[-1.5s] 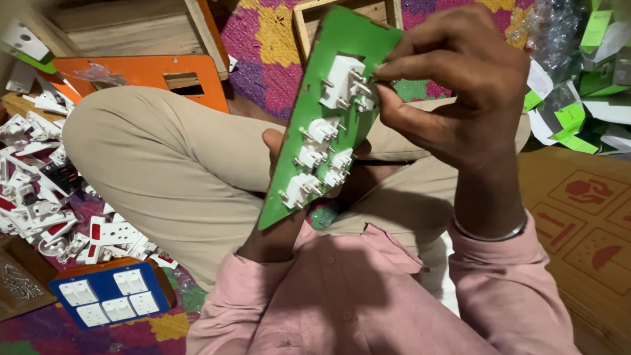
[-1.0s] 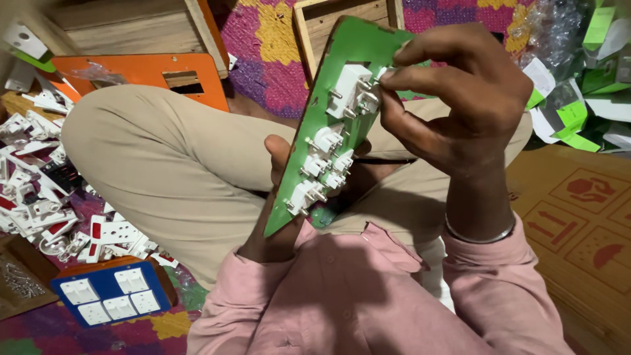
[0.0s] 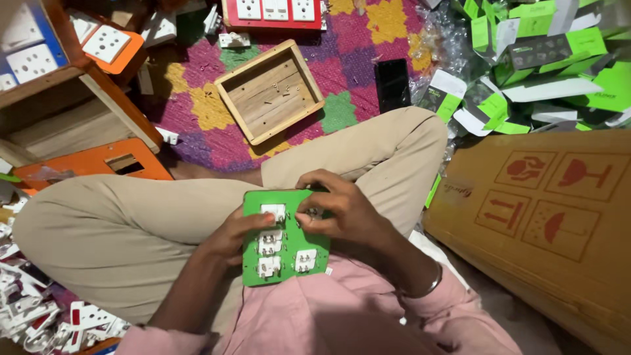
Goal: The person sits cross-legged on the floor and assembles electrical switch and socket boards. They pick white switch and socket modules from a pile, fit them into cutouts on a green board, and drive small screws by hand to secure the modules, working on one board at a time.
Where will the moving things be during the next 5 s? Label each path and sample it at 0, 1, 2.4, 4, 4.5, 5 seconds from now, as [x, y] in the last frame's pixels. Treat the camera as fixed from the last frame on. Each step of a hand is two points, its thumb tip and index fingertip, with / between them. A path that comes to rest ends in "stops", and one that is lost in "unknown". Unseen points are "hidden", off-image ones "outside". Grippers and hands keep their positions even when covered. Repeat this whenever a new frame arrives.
green switchboard with white modules: [287, 237] [294, 230] [280, 145] [226, 143] [207, 142] [219, 140]
left hand: [270, 218]/[293, 203] [277, 186]/[303, 193] [270, 201]/[272, 186] [244, 192]/[242, 177] [234, 195]/[221, 177] [238, 193]/[243, 179]

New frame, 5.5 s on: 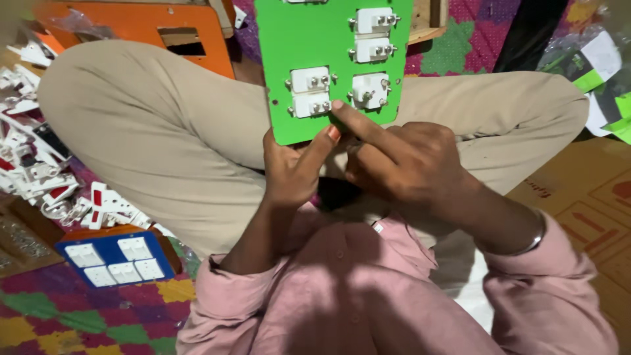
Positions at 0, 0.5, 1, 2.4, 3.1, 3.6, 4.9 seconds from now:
green switchboard with white modules: [337, 39] [330, 36] [335, 42] [411, 62] [404, 48] [537, 78] [342, 182]
left hand: [329, 130]/[335, 118] [326, 125]/[329, 112] [329, 132]/[331, 116] [342, 125]/[341, 111] [351, 101]/[335, 72] [515, 169]/[507, 112] [316, 237]/[318, 236]
right hand: [352, 163]/[380, 157] [335, 164]/[356, 152] [347, 163]/[369, 156] [474, 79]/[437, 72] [469, 67]/[440, 47] [550, 52]/[507, 18] [459, 99]/[444, 63]

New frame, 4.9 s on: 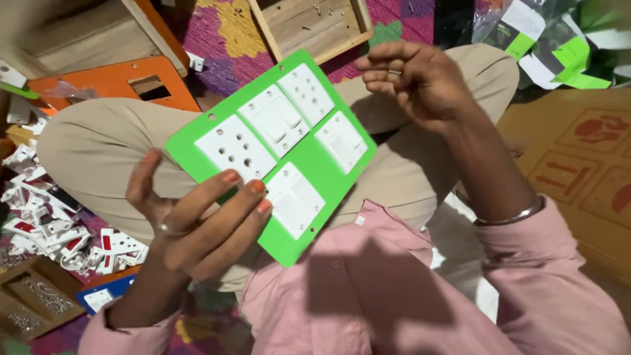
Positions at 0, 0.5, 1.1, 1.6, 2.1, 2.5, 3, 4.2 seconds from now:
green switchboard with white modules: [281, 156] [276, 156] [339, 84] [271, 72] [279, 69] [259, 64] [266, 69] [283, 70]
left hand: [271, 210]/[270, 206] [266, 197]/[263, 197] [243, 131]/[276, 98] [218, 110]/[215, 78] [228, 119]/[231, 88] [215, 117]/[219, 82] [221, 122]/[223, 87] [247, 130]/[248, 97]
right hand: [394, 79]/[372, 53] [376, 65]/[360, 56] [420, 28]/[389, 44] [387, 44]/[375, 33] [400, 33]/[404, 10] [398, 80]/[396, 59] [401, 119]/[402, 117] [273, 128]/[248, 113]

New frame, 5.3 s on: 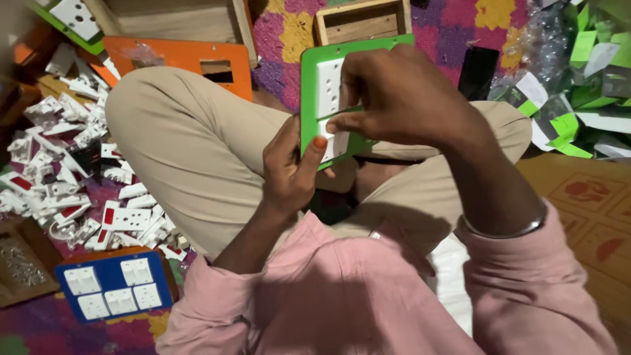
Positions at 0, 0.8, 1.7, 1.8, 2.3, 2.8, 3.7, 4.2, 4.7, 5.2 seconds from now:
green switchboard with white modules: [350, 99] [391, 106] [271, 13] [277, 19] [325, 38] [330, 50] [332, 41] [330, 41] [339, 57] [341, 64]
left hand: [322, 135]/[327, 118] [327, 138]/[354, 122] [234, 51]/[246, 43] [240, 50]/[250, 47] [288, 76]/[289, 63] [303, 106]/[302, 88] [306, 109]/[305, 95] [298, 104]/[304, 95] [302, 105]/[309, 101] [303, 110]/[314, 125]
right hand: [336, 128]/[360, 96] [463, 64]/[439, 64] [390, 52]/[394, 46] [389, 64]/[390, 59] [418, 46]/[425, 45] [323, 100]/[331, 86] [319, 106]/[322, 92] [313, 106]/[318, 89] [320, 106]/[325, 91] [320, 110]/[328, 91]

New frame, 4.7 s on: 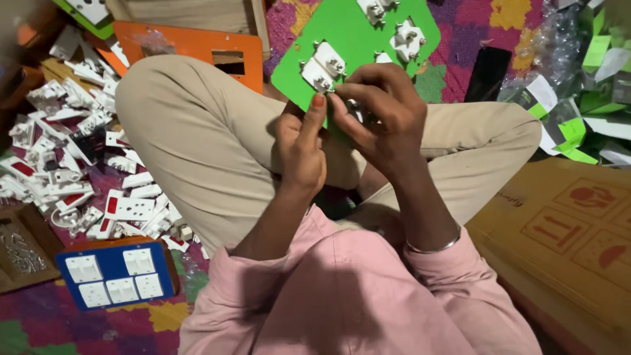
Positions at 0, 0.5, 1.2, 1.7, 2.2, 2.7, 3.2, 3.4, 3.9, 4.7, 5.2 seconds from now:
green switchboard with white modules: [357, 51] [359, 59] [358, 61] [359, 60] [358, 62] [352, 64] [290, 41] [289, 44] [310, 53] [345, 56] [343, 58]
left hand: [317, 100]/[323, 96] [318, 105]/[327, 120] [316, 108]/[326, 116] [317, 111]/[325, 118] [320, 108]/[329, 117] [311, 105]/[318, 122] [249, 92]/[263, 79] [250, 94]/[255, 77] [270, 99]/[278, 91] [310, 107]/[320, 98] [308, 108]/[318, 101]
right hand: [336, 102]/[343, 86] [336, 105]/[346, 87] [337, 105]/[346, 90] [339, 112]/[347, 91] [337, 109]/[349, 91] [358, 111]/[366, 102] [397, 62]/[401, 56] [393, 41]/[394, 33] [424, 12]/[426, 14] [327, 102]/[352, 79] [325, 101]/[351, 70]

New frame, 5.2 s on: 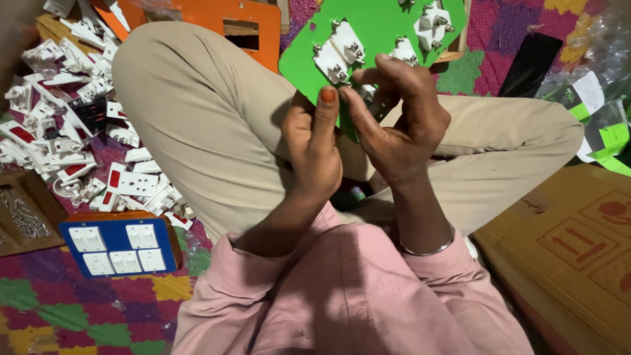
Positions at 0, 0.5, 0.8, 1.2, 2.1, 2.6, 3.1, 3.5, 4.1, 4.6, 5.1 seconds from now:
green switchboard with white modules: [373, 41] [371, 39] [374, 40] [376, 40] [377, 41] [379, 43] [374, 44] [331, 24] [326, 17] [328, 24] [335, 21]
left hand: [326, 97]/[339, 89] [327, 94]/[337, 92] [331, 96]/[343, 93] [331, 98]/[344, 95] [330, 100]/[342, 93] [330, 101]/[340, 92] [329, 91]/[342, 99] [273, 81]/[287, 63] [270, 74]/[278, 53] [270, 75]/[283, 61] [279, 75]/[293, 61]
right hand: [346, 90]/[382, 57] [351, 88]/[364, 78] [351, 96]/[360, 86] [352, 100]/[360, 88] [349, 96]/[360, 79] [352, 95]/[366, 85] [343, 98]/[358, 83] [456, 32]/[458, 25] [421, 22]/[427, 20] [416, 21]/[429, 14] [535, 37]/[531, 45]

